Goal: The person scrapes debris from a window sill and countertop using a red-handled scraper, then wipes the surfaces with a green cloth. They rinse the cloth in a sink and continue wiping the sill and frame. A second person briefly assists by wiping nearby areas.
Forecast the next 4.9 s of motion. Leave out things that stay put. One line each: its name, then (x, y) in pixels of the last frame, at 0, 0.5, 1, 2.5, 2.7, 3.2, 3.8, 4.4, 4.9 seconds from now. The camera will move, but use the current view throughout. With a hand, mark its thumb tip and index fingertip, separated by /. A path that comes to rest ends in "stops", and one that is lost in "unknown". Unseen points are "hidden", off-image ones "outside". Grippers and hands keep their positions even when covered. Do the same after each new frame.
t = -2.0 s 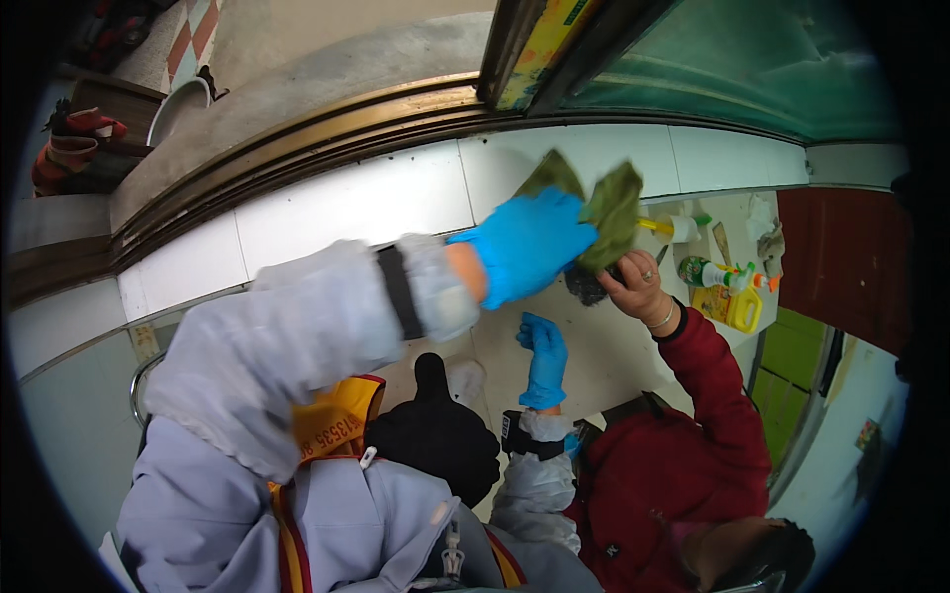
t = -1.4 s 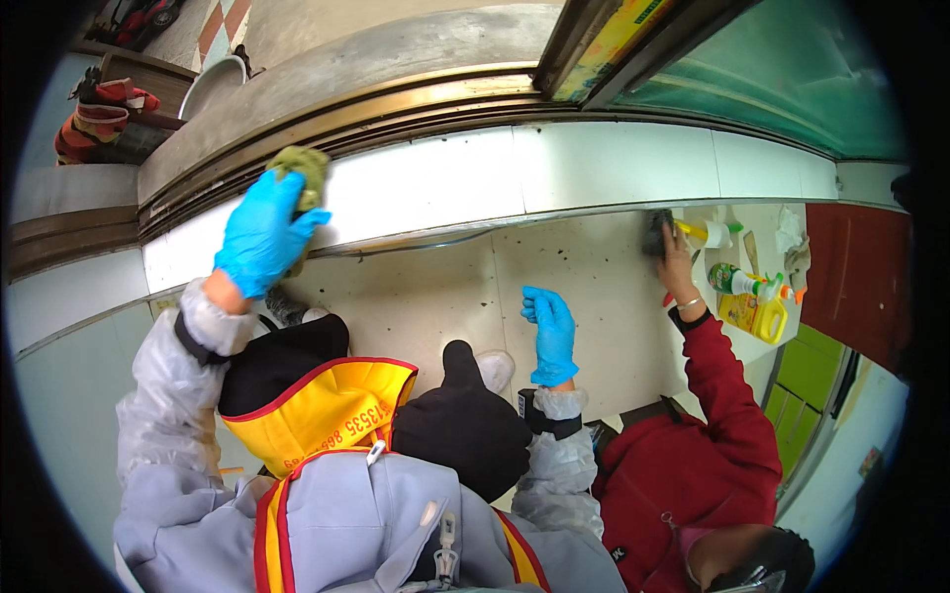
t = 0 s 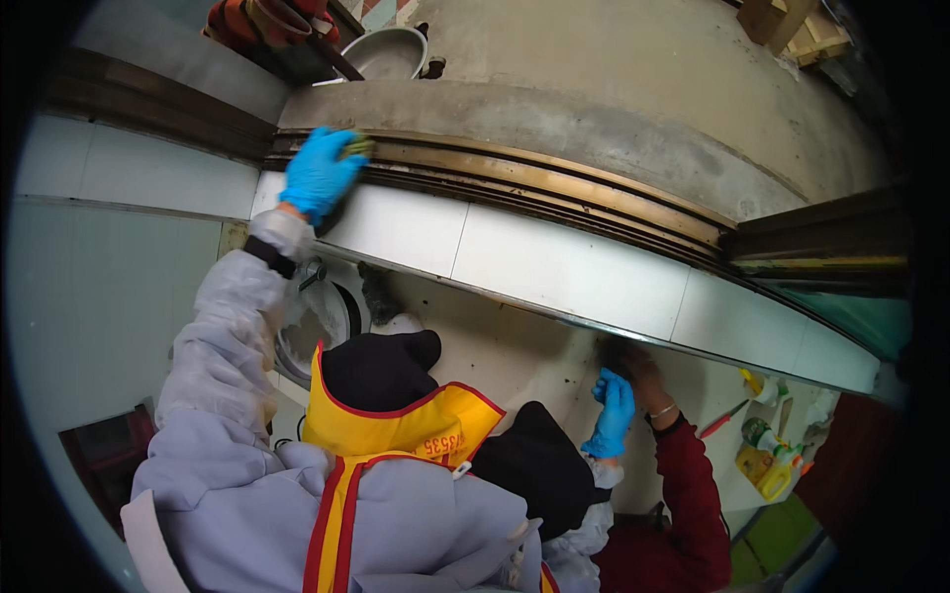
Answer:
green cloth: (350, 156) (663, 321) (429, 172) (292, 177) (318, 174) (355, 206) (316, 161) (620, 250) (306, 153)
left hand: (362, 159)/(358, 138) (700, 359)/(713, 352) (409, 160)/(438, 145) (287, 146)/(280, 138) (332, 185)/(308, 161) (334, 174)/(344, 154) (321, 166)/(324, 153) (688, 312)/(685, 297) (313, 161)/(314, 150)
right hand: (618, 368)/(616, 360) (626, 408)/(619, 399) (612, 393)/(605, 382) (619, 373)/(612, 364) (617, 379)/(610, 370) (624, 378)/(616, 370) (613, 370)/(604, 364) (634, 393)/(627, 384) (619, 375)/(612, 368)

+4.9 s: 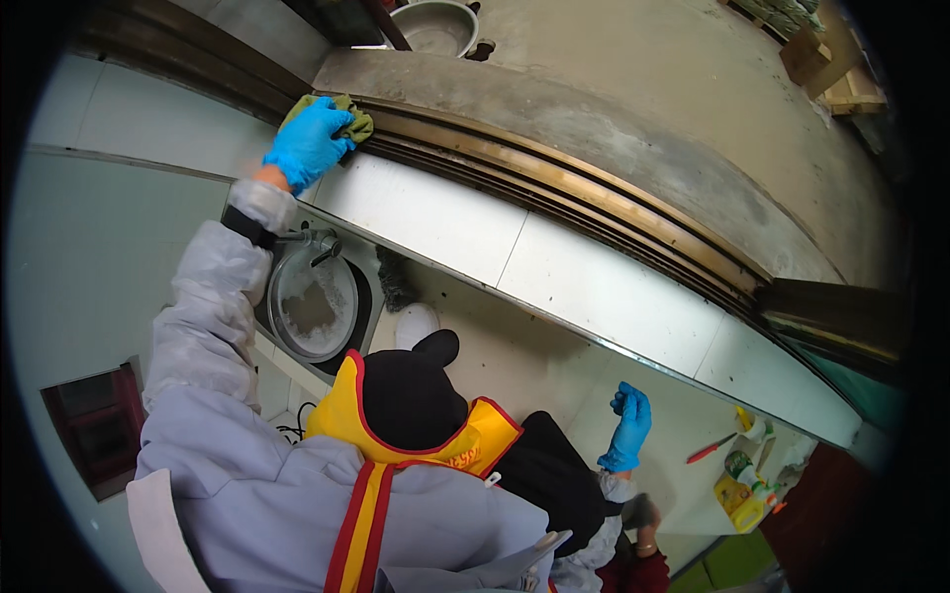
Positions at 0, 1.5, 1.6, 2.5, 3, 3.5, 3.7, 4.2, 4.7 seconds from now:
green cloth: (344, 119) (315, 297) (318, 290) (351, 317) (286, 300) (315, 312) (311, 314) (302, 319) (317, 313)
left hand: (351, 130)/(354, 116) (312, 330)/(298, 304) (325, 330)/(316, 304) (335, 307)/(332, 296) (278, 318)/(273, 310) (303, 308)/(300, 300) (345, 319)/(340, 313) (287, 332)/(294, 332) (308, 307)/(311, 302)
right hand: (630, 397)/(623, 389) (577, 370)/(570, 367) (579, 371)/(573, 369) (342, 324)/(345, 322) (361, 319)/(365, 323) (365, 320)/(370, 322) (367, 323)/(373, 326) (336, 325)/(333, 294) (311, 303)/(316, 289)

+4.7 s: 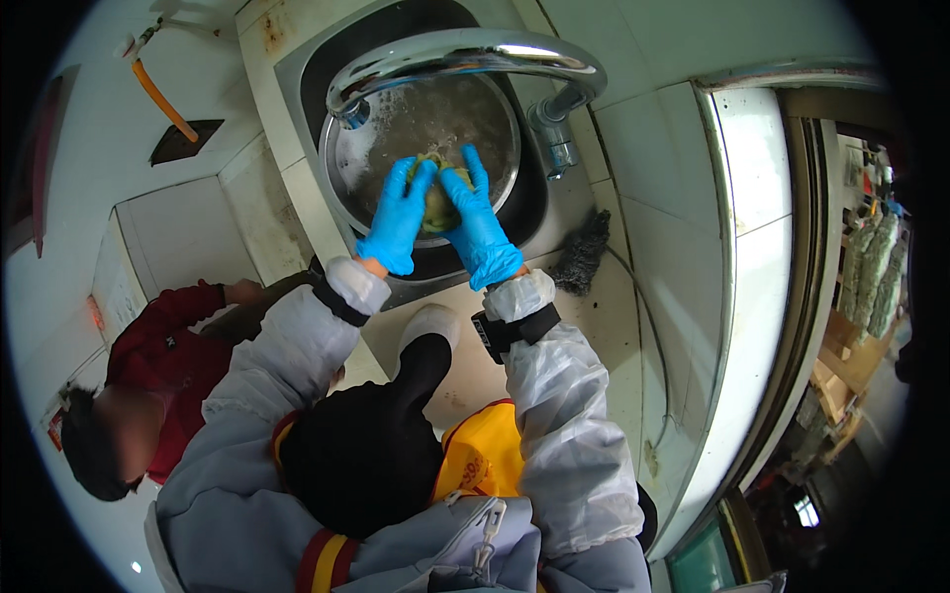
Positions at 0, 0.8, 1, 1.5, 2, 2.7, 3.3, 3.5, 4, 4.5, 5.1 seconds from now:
green cloth: (435, 193) (445, 190) (425, 160) (429, 161) (432, 200) (455, 211) (448, 231) (438, 175) (410, 188) (417, 193) (432, 216)
left hand: (429, 175)/(429, 163) (418, 168)/(427, 158) (339, 142)/(350, 132) (409, 196)/(433, 164) (411, 177)/(429, 164) (473, 232)/(463, 189) (448, 196)/(457, 188) (414, 150)/(412, 133) (403, 164)/(405, 158) (414, 160)/(420, 153) (442, 199)/(438, 179)
right hand: (446, 179)/(453, 153) (465, 174)/(471, 167) (506, 175)/(510, 173) (483, 225)/(491, 212) (465, 173)/(471, 164) (482, 162)/(448, 175) (455, 176)/(449, 182) (461, 184)/(490, 167) (434, 188)/(464, 170) (447, 155)/(429, 150) (443, 175)/(428, 181)

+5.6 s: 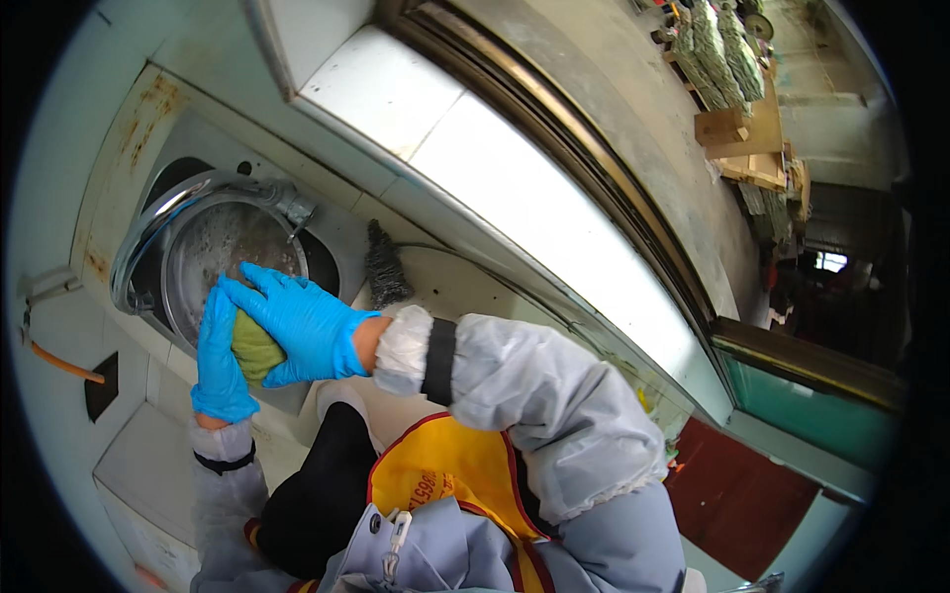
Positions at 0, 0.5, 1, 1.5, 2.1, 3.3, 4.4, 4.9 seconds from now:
green cloth: (257, 344) (448, 23) (665, 241) (576, 134) (687, 279) (705, 410) (680, 262) (671, 281)
left hand: (213, 302)/(228, 280) (402, 115)/(401, 90) (421, 86)/(416, 80) (374, 81)/(374, 70) (346, 78)/(350, 64) (331, 61)/(325, 51) (343, 69)/(333, 58) (347, 70)/(336, 60)
right hand: (274, 358)/(225, 278) (433, 40)/outside (663, 261)/(667, 224) (563, 166)/(571, 135) (663, 297)/(676, 277) (728, 403)/(720, 393) (675, 274)/(681, 261) (681, 290)/(687, 266)

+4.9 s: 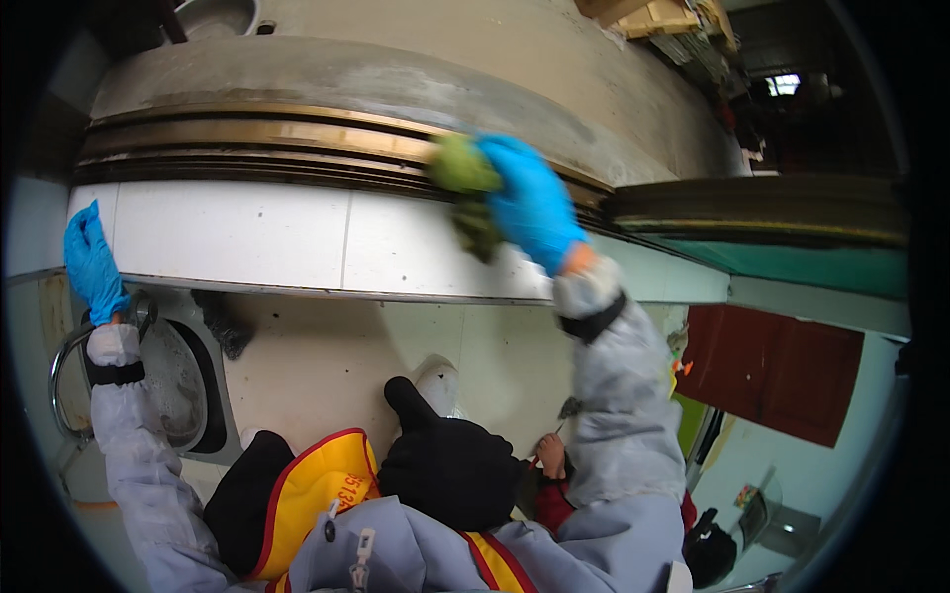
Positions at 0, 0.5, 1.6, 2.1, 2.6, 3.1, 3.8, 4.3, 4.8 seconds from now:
green cloth: (466, 185) (306, 151) (93, 161) (520, 204) (623, 318) (426, 184) (565, 232) (424, 180) (268, 216)
right hand: (495, 188)/(478, 155) (355, 177)/(297, 145) (105, 174)/(93, 160) (535, 236)/(515, 196) (659, 308)/(653, 292) (435, 209)/(427, 171) (588, 209)/(575, 187) (414, 215)/(419, 163) (245, 275)/(214, 278)

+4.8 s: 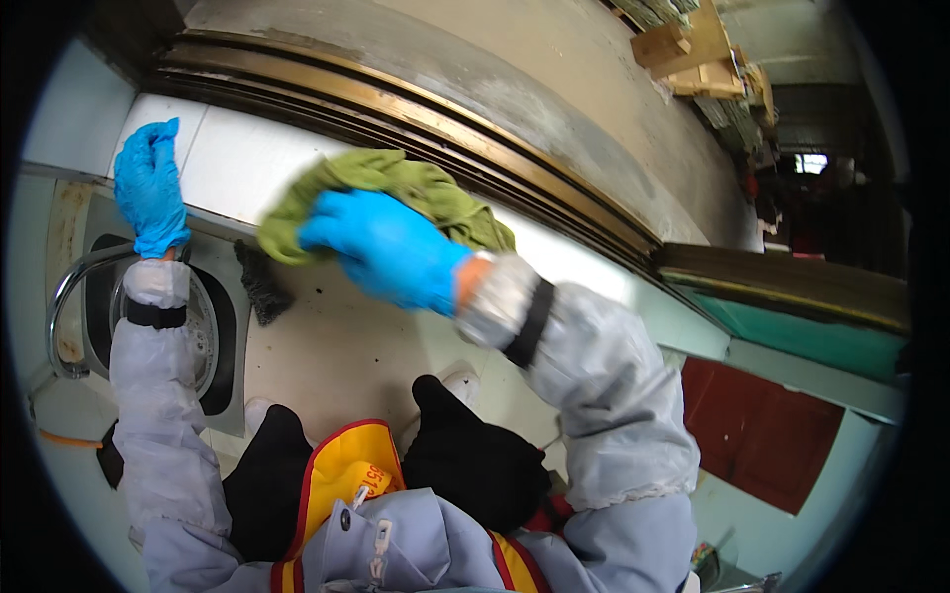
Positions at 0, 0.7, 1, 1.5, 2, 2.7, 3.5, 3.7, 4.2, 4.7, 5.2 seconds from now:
green cloth: (386, 193) (477, 190) (490, 201) (634, 340) (590, 324) (586, 325) (585, 328) (588, 326) (599, 307) (643, 253) (596, 238)
left hand: (164, 132)/(165, 125) (165, 134)/(165, 131) (168, 133)/(165, 133) (187, 122)/(184, 109) (461, 167)/(434, 142) (447, 151)/(430, 157) (468, 190)/(471, 159) (551, 251)/(572, 225) (586, 301)/(585, 259) (633, 251)/(656, 240) (619, 260)/(630, 252)
right hand: (343, 245)/(308, 239) (447, 134)/(450, 117) (456, 142)/(470, 128) (646, 309)/(651, 309) (605, 305)/(606, 307) (597, 316)/(601, 315) (599, 320)/(602, 319) (601, 317)/(603, 317) (637, 327)/(630, 302) (619, 326)/(623, 320) (614, 318)/(618, 313)

